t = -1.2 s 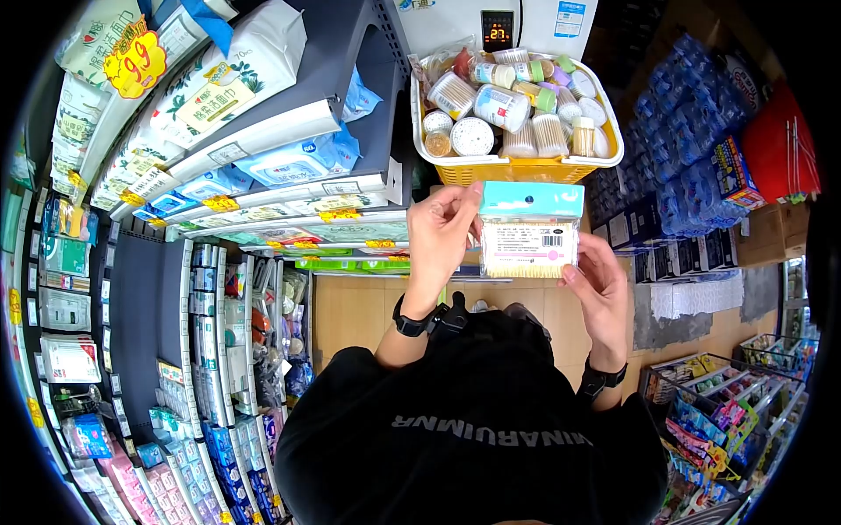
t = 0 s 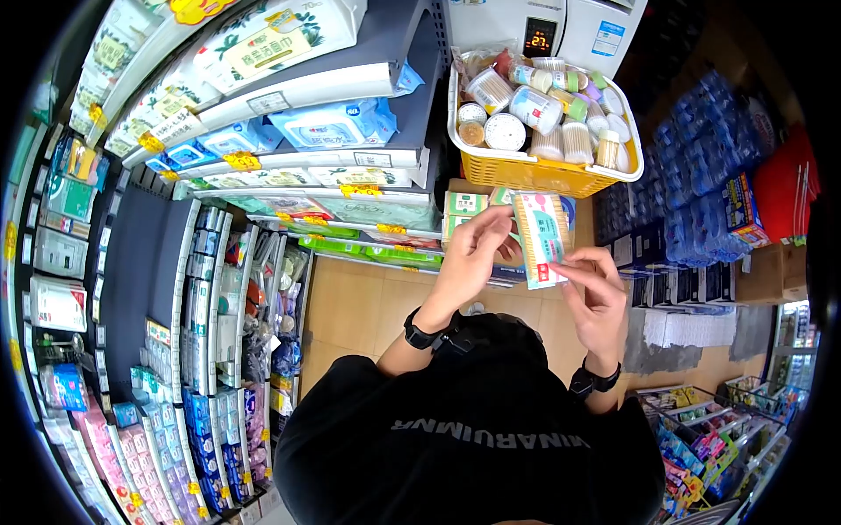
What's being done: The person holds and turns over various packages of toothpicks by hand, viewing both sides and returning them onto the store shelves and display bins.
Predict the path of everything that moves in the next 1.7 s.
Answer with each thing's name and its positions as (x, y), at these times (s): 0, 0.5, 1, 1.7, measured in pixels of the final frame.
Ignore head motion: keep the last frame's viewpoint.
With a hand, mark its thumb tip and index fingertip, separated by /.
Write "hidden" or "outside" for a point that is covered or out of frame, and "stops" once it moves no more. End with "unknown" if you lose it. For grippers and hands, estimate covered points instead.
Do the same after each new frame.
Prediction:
flat toothpick packet with turquoise header: (540, 240) (518, 279) (479, 374) (347, 465)
left hand: (515, 228)/(516, 215) (501, 283)/(497, 255) (463, 396)/(448, 371) (348, 483)/(333, 471)
right hand: (566, 283)/(556, 264) (558, 306)/(562, 270) (509, 385)/(505, 354) (375, 461)/(355, 443)

